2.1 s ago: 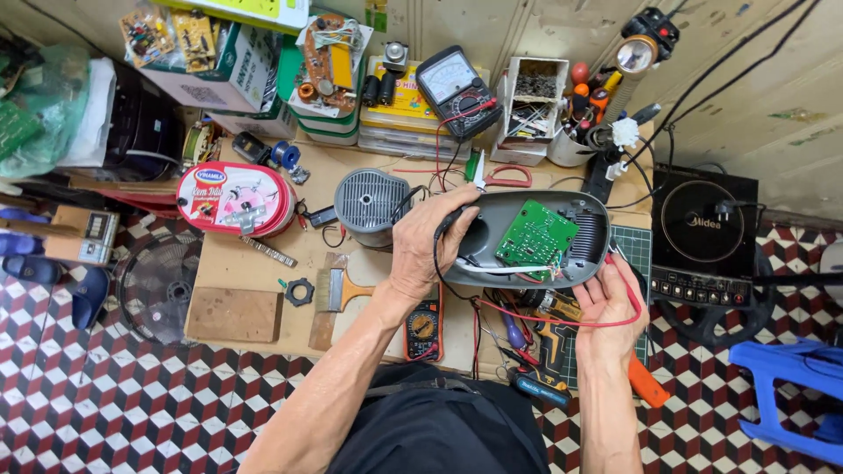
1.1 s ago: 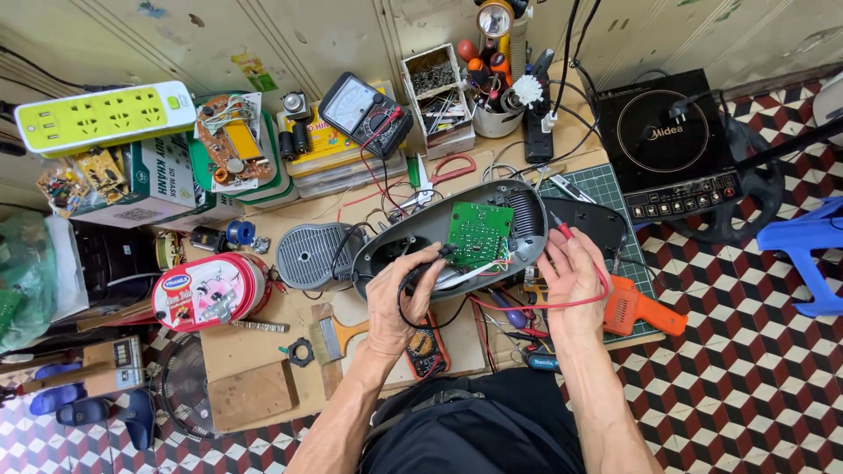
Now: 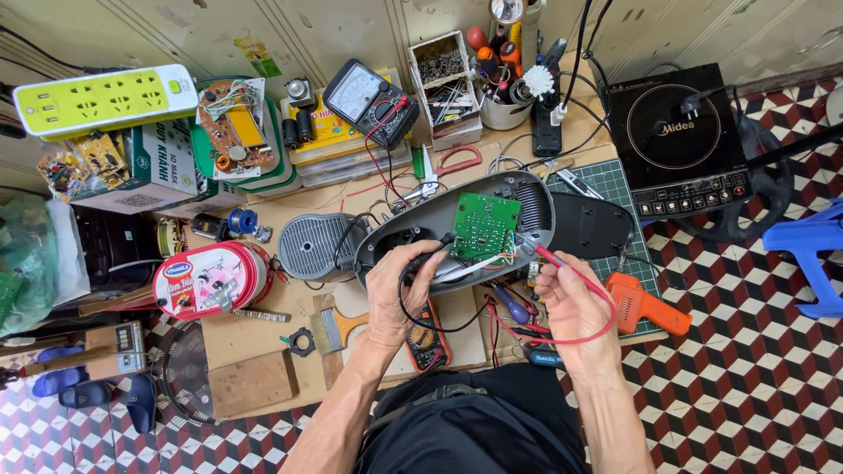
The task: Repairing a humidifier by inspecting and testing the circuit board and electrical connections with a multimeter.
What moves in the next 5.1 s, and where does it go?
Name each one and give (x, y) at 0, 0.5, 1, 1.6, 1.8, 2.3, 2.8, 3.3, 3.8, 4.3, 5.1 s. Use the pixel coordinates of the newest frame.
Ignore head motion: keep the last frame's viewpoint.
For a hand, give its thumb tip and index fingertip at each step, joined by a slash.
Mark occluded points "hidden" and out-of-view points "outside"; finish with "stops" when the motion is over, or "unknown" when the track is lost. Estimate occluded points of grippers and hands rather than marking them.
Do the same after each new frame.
red multimeter probe: (549, 257) (556, 261) (540, 251) (503, 248) (499, 247) (497, 248) (497, 247) (497, 247) (498, 247) (497, 249) (493, 255)
right hand: (567, 274)/(558, 257) (590, 269)/(567, 257) (571, 265)/(565, 258) (540, 259)/(533, 250) (536, 259)/(530, 250) (533, 260)/(531, 250) (532, 259)/(530, 250) (530, 258)/(529, 249) (531, 258)/(529, 250) (533, 259)/(530, 249) (540, 256)/(537, 248)

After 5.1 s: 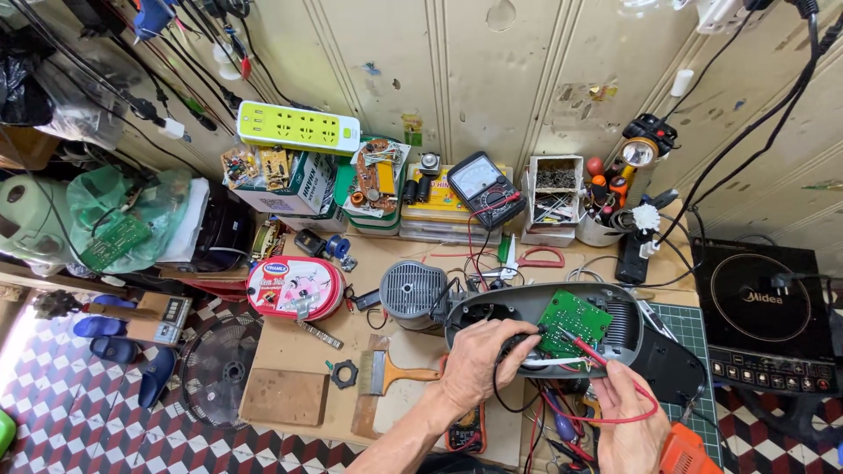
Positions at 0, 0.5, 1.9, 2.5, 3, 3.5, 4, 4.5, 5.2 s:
red multimeter probe: (587, 350) (617, 361) (619, 412) (557, 419) (512, 424) (512, 424) (512, 424) (598, 424) (739, 423)
black multimeter probe: (515, 340) (522, 339) (521, 326) (508, 337) (512, 350) (505, 344) (497, 345) (512, 352) (522, 341)
orange digital multimeter: (465, 424) (465, 424) (465, 424) (465, 424) (455, 435) outside (704, 352) (664, 334) (677, 338)
left hand: (535, 344)/(532, 330) (538, 339)/(537, 327) (535, 333)/(533, 316) (524, 340)/(525, 326) (527, 355)/(530, 340) (515, 351)/(519, 339) (510, 345)/(515, 335) (526, 352)/(527, 339) (537, 346)/(539, 332)
right hand: (618, 371)/(614, 363) (634, 381)/(629, 375) (620, 430)/(612, 413) (513, 400)/(514, 398) (455, 397)/(467, 385) outside/(536, 466) (693, 354)/(711, 353) (659, 337)/(660, 337) (814, 450)/(734, 420)

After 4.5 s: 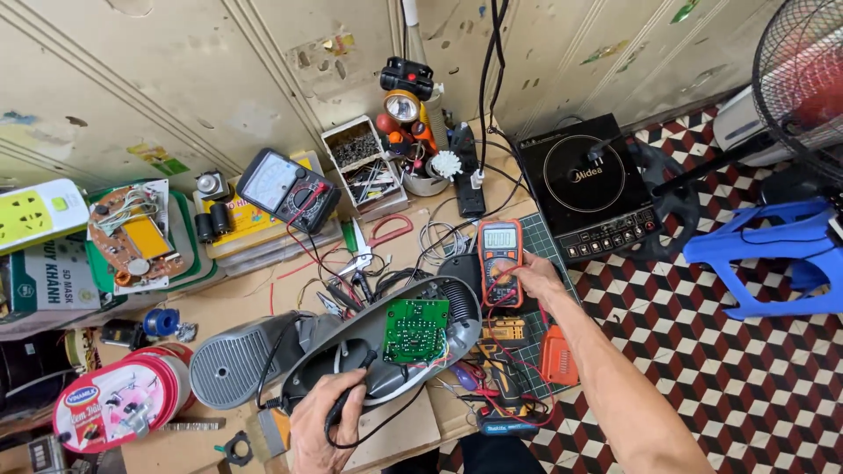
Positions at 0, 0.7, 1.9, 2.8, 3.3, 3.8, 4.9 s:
red multimeter probe: (434, 447) (544, 382) (485, 358) (466, 361) (434, 358) (426, 354) (426, 352)
orange digital multimeter: (501, 263) (493, 292) stops
right hand: (499, 267)/(502, 262) (614, 345)/(559, 341) (510, 359)/(505, 345) (491, 362)/(480, 343) (457, 362)/(453, 354) (451, 361)/(448, 350) (448, 359)/(447, 346)

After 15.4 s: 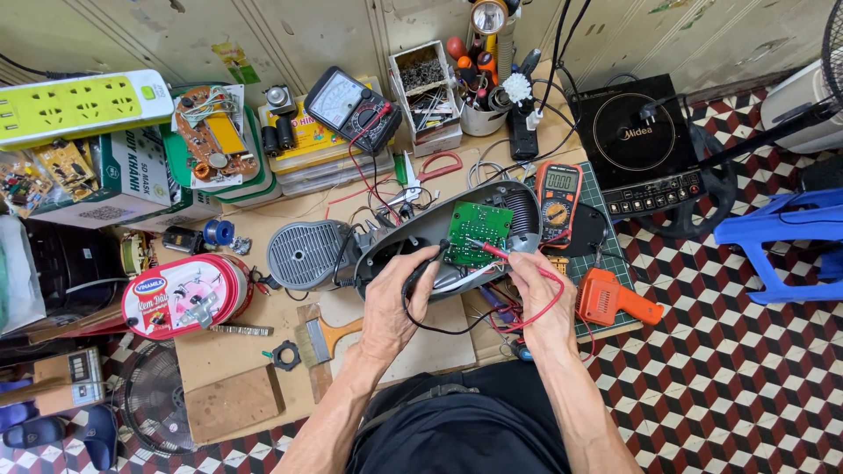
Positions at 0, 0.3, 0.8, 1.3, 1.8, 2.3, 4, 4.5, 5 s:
red multimeter probe: (497, 252) (505, 254) (528, 271) (534, 309) (504, 292) hidden (498, 291) stops
black multimeter probe: (421, 267) (413, 264) (429, 354) (389, 321) (375, 317) hidden hidden hidden hidden
black power plug with cord: hidden hidden hidden hidden hidden outside outside (501, 146) hidden
left hand: (435, 269)/(433, 249) (426, 266)/(423, 246) (436, 353)/(432, 332) (386, 334)/(398, 312) (372, 326)/(366, 289) unknown
right hand: (518, 262)/(513, 256) (528, 262)/(525, 258) (559, 267)/(542, 262) (573, 300)/(546, 299) (512, 322)/(508, 277) outside outside (501, 148)/(502, 150) (549, 205)/(546, 201)

